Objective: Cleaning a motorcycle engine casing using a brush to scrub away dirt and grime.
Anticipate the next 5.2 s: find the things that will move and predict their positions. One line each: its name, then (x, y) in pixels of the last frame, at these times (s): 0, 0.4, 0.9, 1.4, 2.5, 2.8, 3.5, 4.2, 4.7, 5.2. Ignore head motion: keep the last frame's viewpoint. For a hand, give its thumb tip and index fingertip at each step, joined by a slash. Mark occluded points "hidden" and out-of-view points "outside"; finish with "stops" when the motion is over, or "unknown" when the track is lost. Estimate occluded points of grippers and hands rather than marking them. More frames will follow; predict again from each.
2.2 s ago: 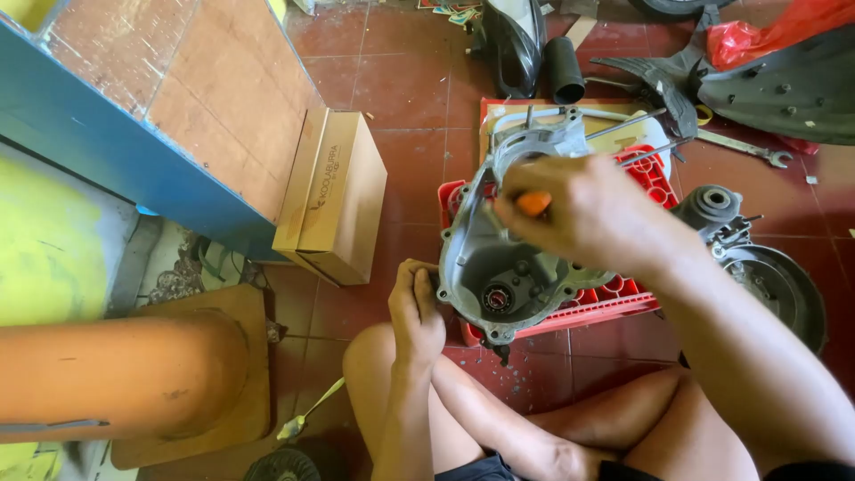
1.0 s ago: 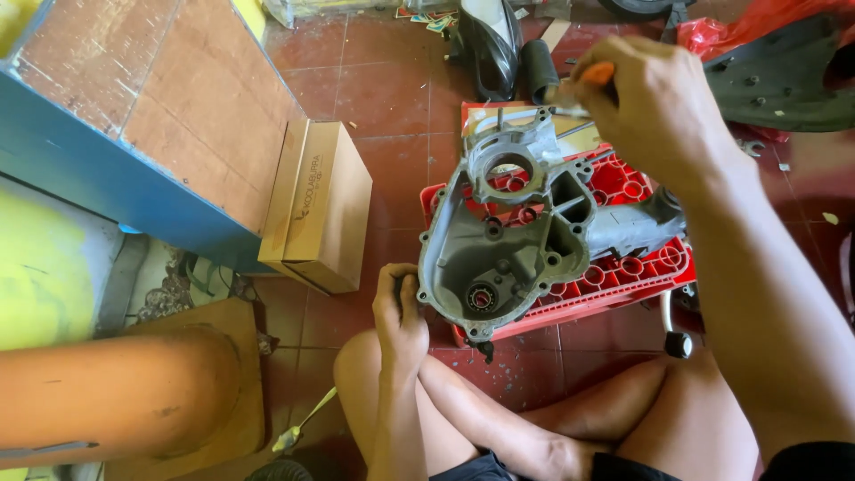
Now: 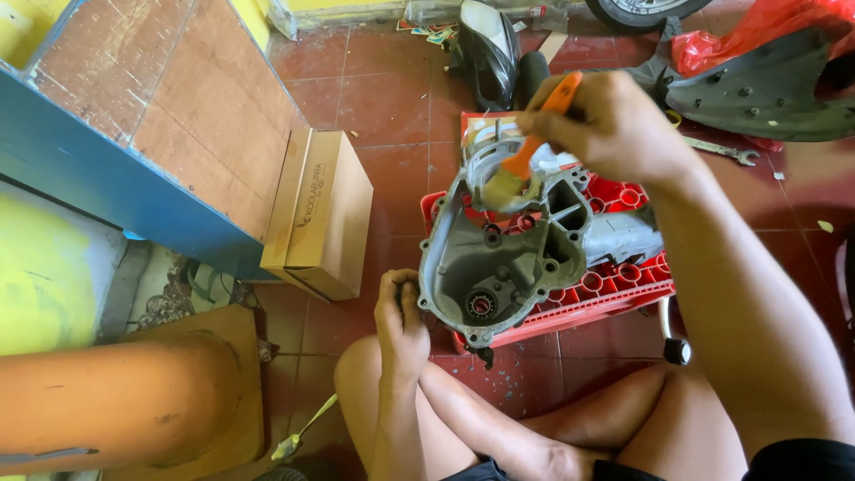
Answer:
grey metal engine casing: (528, 234) (529, 236) (528, 234) (526, 232) (511, 242) (524, 235) stops
orange-handled paintbrush: (532, 142) (603, 114) (608, 122) (566, 159) (510, 197) (493, 138) (645, 186) (592, 358) (646, 325) (595, 332)
right hand: (529, 126)/(530, 130) (601, 99)/(606, 99) (616, 96)/(622, 94) (567, 146)/(582, 151) (513, 198)/(511, 188) (494, 131)/(499, 125) (653, 193)/(652, 186) (632, 391)/(631, 380) (667, 369)/(676, 366) (611, 362)/(609, 352)

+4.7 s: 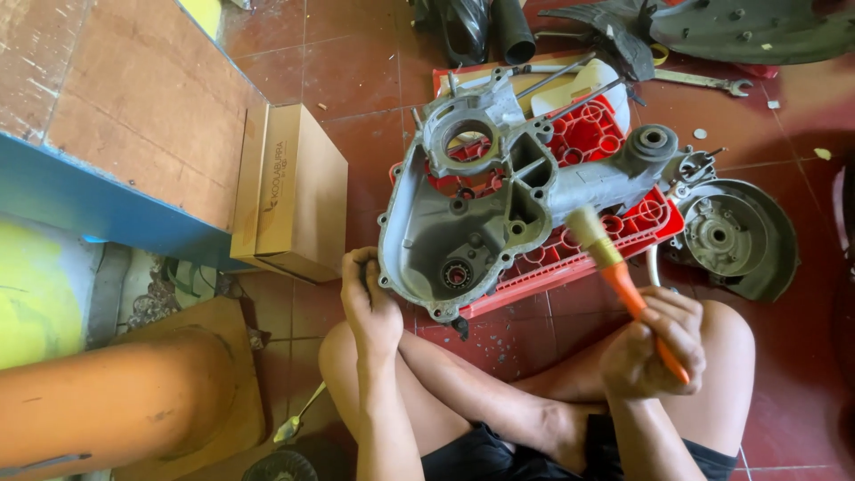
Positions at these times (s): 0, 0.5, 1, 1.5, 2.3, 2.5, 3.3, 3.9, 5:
grey metal engine casing: (498, 200) (498, 200) (501, 198) (503, 197) (502, 196) (500, 197) (505, 200) (499, 201) (526, 181)
orange-handled paintbrush: (621, 281) (573, 292) (544, 321) (546, 306) (503, 354) (534, 319) (702, 190) (707, 181) (277, 293)
left hand: (372, 268)/(384, 256) (369, 262)/(387, 258) (371, 266)/(383, 254) (372, 267)/(384, 254) (371, 265)/(383, 255) (370, 265)/(383, 255) (375, 268)/(380, 252) (363, 280)/(380, 258) (402, 278)/(402, 263)
right hand: (644, 323)/(653, 319) (589, 320)/(589, 311) (563, 347)/(564, 333) (542, 339)/(552, 323) (513, 374)/(512, 367) (546, 344)/(544, 335) (733, 186)/(736, 182) (731, 211)/(726, 176) (290, 289)/(295, 273)

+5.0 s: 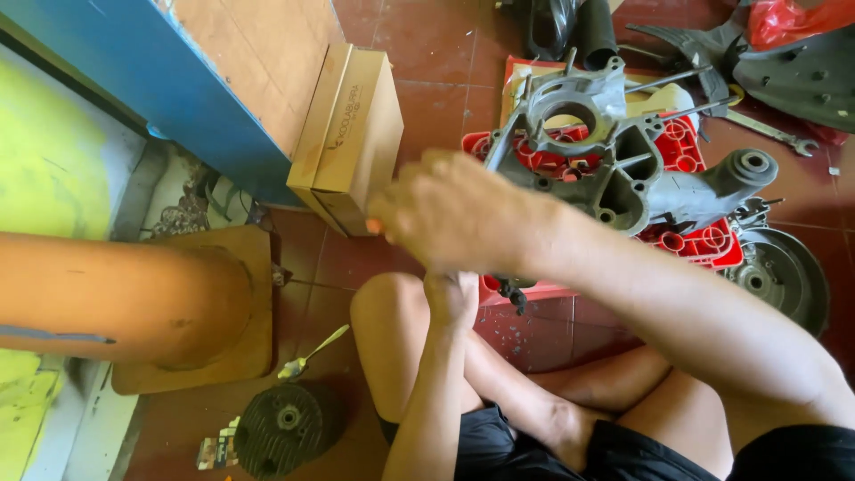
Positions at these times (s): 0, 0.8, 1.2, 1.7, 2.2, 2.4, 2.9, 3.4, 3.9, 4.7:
grey metal engine casing: (601, 180) (589, 195) (592, 196) (576, 184) (552, 170) (551, 178) (560, 172) (597, 171) (587, 122) (587, 108)
orange-handled paintbrush: (375, 226) (509, 327) (849, 277) (724, 219) (702, 235) (716, 232) (745, 234) (819, 250) (827, 166) (812, 151)
red plastic crate: (661, 240) (661, 240) (661, 240) (636, 235) (658, 211) (715, 190) stops
left hand: (453, 252)/(457, 237) (429, 249)/(466, 233) (454, 265)/(482, 246) (478, 228)/(482, 216) (470, 209)/(479, 197) (450, 222)/(457, 212) (442, 196)/(456, 183) (438, 192)/(457, 178) (489, 175)/(492, 164) (496, 153)/(492, 131)
right hand: (388, 225)/(395, 211) (505, 344)/(505, 343) (829, 244)/(829, 225) (693, 228)/(705, 198) (651, 243)/(682, 216) (657, 242)/(693, 201) (672, 242)/(715, 185) (754, 248)/(780, 195) (787, 149)/(765, 158) (782, 139)/(753, 155)

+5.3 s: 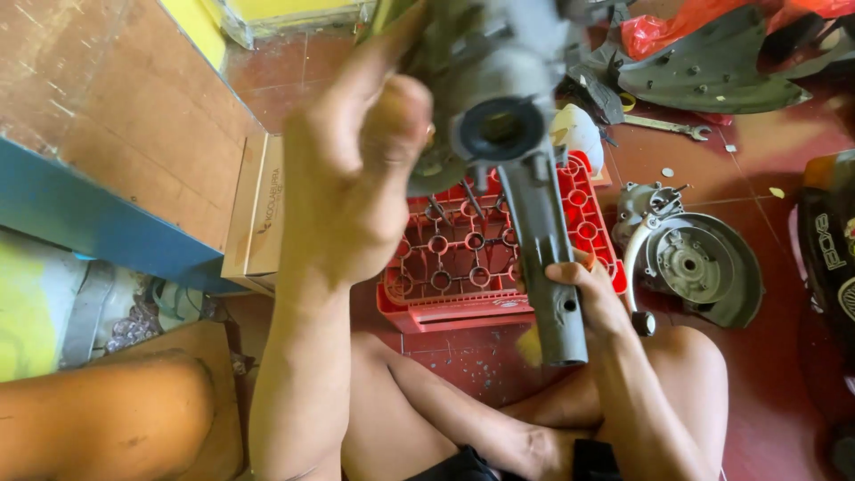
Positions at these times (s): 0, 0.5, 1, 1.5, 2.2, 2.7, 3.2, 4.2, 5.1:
grey metal engine casing: (514, 87) (546, 75) (512, 87) (532, 118) (531, 165) (533, 171) (524, 184) (503, 194) (497, 200)
orange-handled paintbrush: (583, 263) (480, 345) (675, 233) (719, 136) (633, 227) (645, 220) (665, 277) (424, 272) (449, 252)
left hand: (415, 116)/(425, 5) (541, 236)/(473, 174) (481, 210)/(463, 189) (435, 206)/(432, 179) (455, 207)/(430, 190) (461, 204)/(441, 184) (361, 221)/(365, 206) (366, 256)/(363, 227) (373, 261)/(362, 229)
right hand: (557, 278)/(537, 255) (523, 274)/(505, 268) (699, 200)/(715, 118) (659, 107)/(708, 51) (623, 166)/(641, 150) (627, 178)/(647, 157) (771, 240)/(695, 225) (428, 282)/(430, 274) (449, 267)/(441, 258)

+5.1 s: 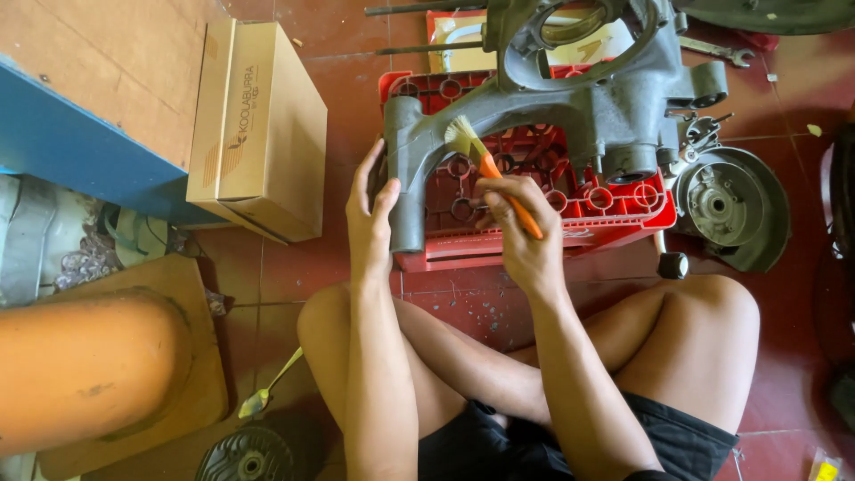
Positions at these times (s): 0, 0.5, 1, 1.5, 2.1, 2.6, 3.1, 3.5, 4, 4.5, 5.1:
grey metal engine casing: (568, 99) (558, 99) (554, 99) (528, 104) (507, 115) (507, 115) (512, 111) (536, 103) (539, 94) (549, 96) (550, 92)
orange-handled paintbrush: (492, 171) (528, 168) (496, 180) (429, 184) (314, 140) (392, 232) (492, 202) (492, 180) (485, 176) (453, 200) (529, 152)
left hand: (395, 181)/(380, 143) (402, 180)/(379, 140) (399, 183)/(377, 143) (371, 174)/(379, 147) (320, 205)/(339, 162) (311, 210)/(338, 159) (339, 194)/(374, 149) (337, 195)/(379, 153) (338, 192)/(383, 153) (342, 189)/(382, 159) (340, 185)/(371, 160)
right hand: (491, 190)/(481, 179) (516, 182)/(519, 169) (487, 203)/(487, 189) (422, 195)/(407, 181) (326, 161)/(336, 156) (391, 258)/(390, 250) (490, 211)/(500, 207) (488, 190)/(489, 191) (483, 187)/(489, 189) (447, 213)/(442, 223) (516, 153)/(523, 148)

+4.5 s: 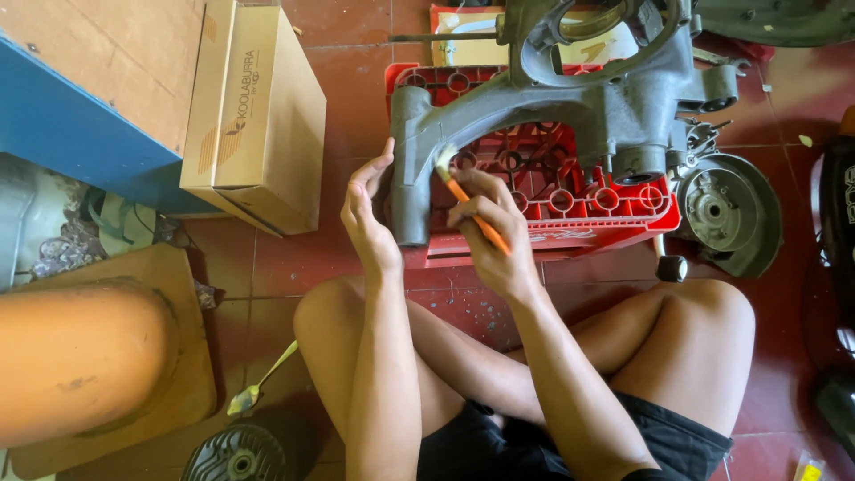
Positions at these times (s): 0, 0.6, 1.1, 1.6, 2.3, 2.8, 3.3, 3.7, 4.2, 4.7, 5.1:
grey metal engine casing: (574, 99) (572, 95) (577, 98) (576, 94) (576, 94) (580, 94) (574, 97) (575, 97) (576, 96) (558, 98) (549, 95)
orange-handled paintbrush: (465, 200) (543, 156) (521, 175) (522, 165) (581, 177) (664, 130) (671, 129) (668, 129) (662, 112) (630, 76) (588, 97)
left hand: (353, 183)/(394, 154) (350, 179)/(381, 156) (355, 179)/(382, 159) (345, 179)/(360, 171) (363, 181)/(361, 154) (437, 189)/(446, 203) (430, 193)/(439, 202) stops
right hand: (457, 213)/(453, 224) (530, 155)/(537, 151) (502, 169)/(505, 159) (502, 163)/(508, 145) (550, 181)/(567, 150) (638, 127)/(635, 111) (647, 130)/(644, 115) (638, 132)/(634, 117) (627, 109)/(637, 83) (603, 64)/(610, 44) (569, 97)/(551, 99)

